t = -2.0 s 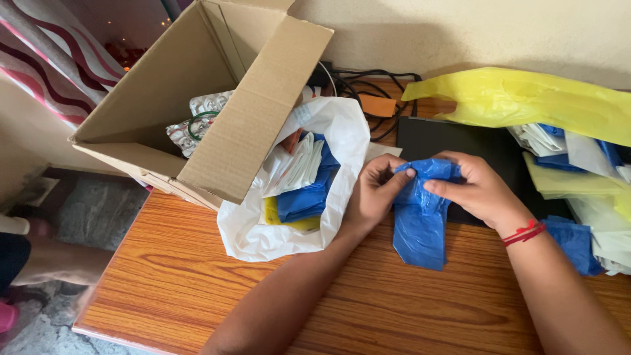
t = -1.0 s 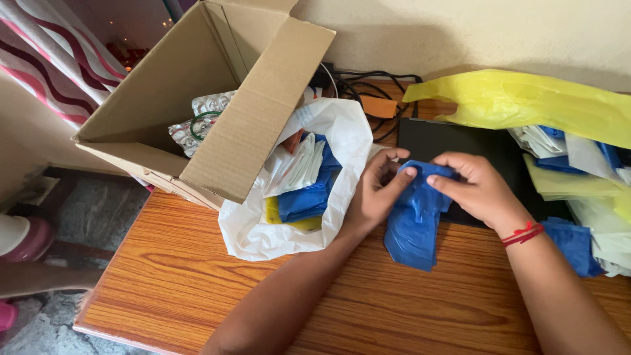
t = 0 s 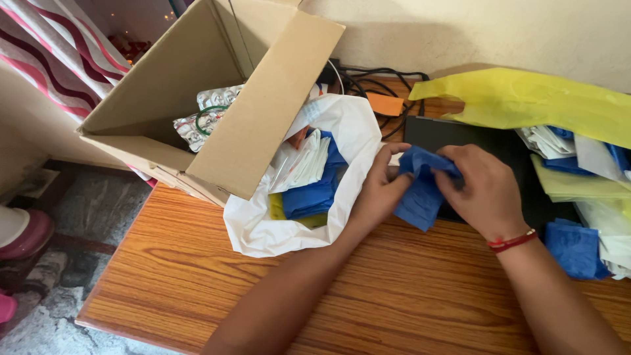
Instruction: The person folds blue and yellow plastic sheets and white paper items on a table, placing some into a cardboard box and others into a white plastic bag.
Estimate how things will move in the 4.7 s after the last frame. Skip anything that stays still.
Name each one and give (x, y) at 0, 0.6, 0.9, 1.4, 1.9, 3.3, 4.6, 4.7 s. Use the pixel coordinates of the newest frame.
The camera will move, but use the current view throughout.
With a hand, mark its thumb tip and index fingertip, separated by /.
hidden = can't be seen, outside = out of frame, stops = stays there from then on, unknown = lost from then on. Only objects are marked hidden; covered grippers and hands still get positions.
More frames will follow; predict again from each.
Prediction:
blue plastic bag: (421, 184) (412, 183) (424, 183) (420, 183) (426, 180) (439, 180) (427, 177) (426, 174)
left hand: (412, 177)/(410, 148) (389, 153)/(408, 146) (406, 160)/(416, 151) (417, 179)/(415, 153) (417, 179)/(413, 150) (423, 177)/(421, 178) (411, 171)/(410, 160) (411, 172)/(410, 159)
right hand: (437, 171)/(443, 153) (412, 197)/(421, 165) (423, 176)/(427, 162) (416, 181)/(419, 163) (430, 172)/(428, 166) (449, 167)/(450, 141) (432, 184)/(435, 164) (436, 178)/(435, 166)

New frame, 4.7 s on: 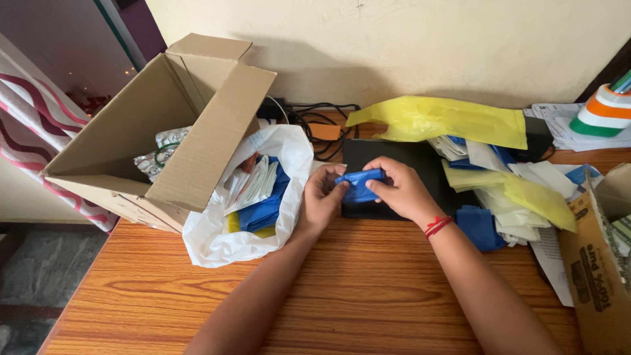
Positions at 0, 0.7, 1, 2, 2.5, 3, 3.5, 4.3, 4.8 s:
blue plastic bag: (360, 184) (360, 189) (358, 197) (366, 197) (364, 190) (361, 189) stops
left hand: (348, 184)/(347, 174) (357, 190)/(356, 190) (359, 192)/(359, 192) (360, 192)/(359, 191) (360, 191)/(364, 187) (356, 188)/(360, 181) (359, 193)/(362, 185) (362, 196)/(364, 185) (361, 192)/(361, 189)
right hand: (367, 186)/(365, 177) (368, 187)/(366, 181) (367, 188)/(367, 186) (372, 195)/(366, 186) (370, 187)/(367, 179) (375, 185)/(372, 181) (374, 185)/(372, 183) (373, 186)/(369, 178) (369, 199)/(372, 196)

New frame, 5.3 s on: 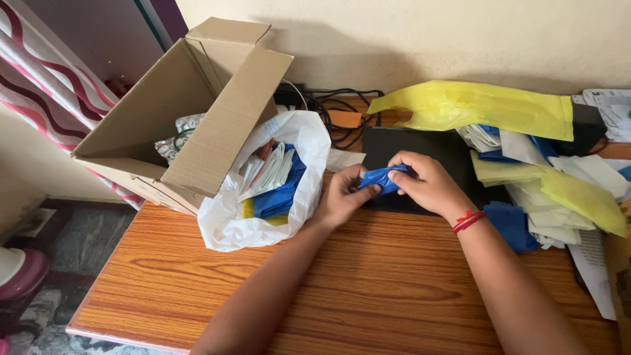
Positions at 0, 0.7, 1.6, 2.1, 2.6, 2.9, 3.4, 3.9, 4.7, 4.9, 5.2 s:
blue plastic bag: (382, 178) (382, 181) (379, 185) (380, 185) (382, 181) (379, 177) (369, 142) (284, 166) (296, 165) stops
blue plastic bag: (510, 226) (510, 226) (510, 226) (510, 226) (510, 226) (510, 226) (510, 226) (510, 226) (507, 231) (499, 234) (419, 200)
left hand: (377, 189)/(370, 189) (376, 187)/(370, 188) (376, 187)/(373, 188) (378, 189)/(375, 191) (378, 192)/(377, 188) (379, 195)/(377, 183) (376, 190)/(378, 185) (383, 203)/(382, 196) (380, 199)/(380, 194) (381, 199)/(381, 195) (388, 197)/(386, 190)
right hand: (390, 177)/(390, 176) (395, 178)/(392, 174) (388, 188)/(385, 183) (391, 189)/(385, 181) (391, 191)/(386, 179) (393, 182)/(388, 175) (387, 150)/(381, 136) (275, 195)/(278, 187) (491, 225)/(498, 204) (494, 223)/(501, 218) (424, 195)/(430, 195)

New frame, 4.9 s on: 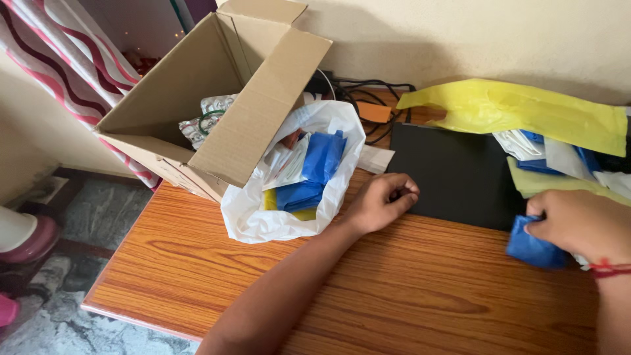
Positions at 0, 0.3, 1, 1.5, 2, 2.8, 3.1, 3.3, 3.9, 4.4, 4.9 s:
blue plastic bag: (536, 244) (457, 203) (430, 190) (433, 193) (435, 194) (427, 197) (428, 200) (434, 196) (449, 183) (435, 190) (419, 193)
left hand: (414, 198)/(414, 194) (422, 197)/(420, 189) (423, 198)/(419, 166) (395, 171)/(399, 155) (415, 204)/(407, 151) (412, 211)/(426, 192) (411, 212)/(429, 196) (418, 207)/(424, 188) (420, 208)/(424, 186) (424, 204)/(410, 194) (412, 192)/(411, 169)
right hand: (530, 232)/(538, 227) (460, 197)/(467, 197) (437, 198)/(438, 178) (453, 189)/(448, 175) (455, 185)/(457, 165) (457, 188)/(455, 173) (448, 196)/(452, 167) (450, 192)/(449, 183) (467, 177)/(469, 175) (442, 193)/(452, 186) (420, 212)/(430, 190)

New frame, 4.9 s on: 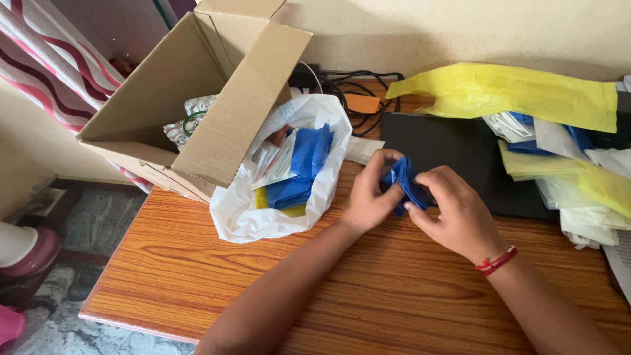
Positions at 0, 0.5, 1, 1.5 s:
blue plastic bag: (406, 184) (406, 186) (422, 185) (416, 186)
left hand: (401, 184)/(399, 160) (408, 185)/(403, 154) (417, 195)/(408, 159) (408, 181)/(410, 172)
right hand: (410, 204)/(418, 181) (415, 196)/(430, 177) (427, 183)/(429, 167) (438, 178)/(437, 172)

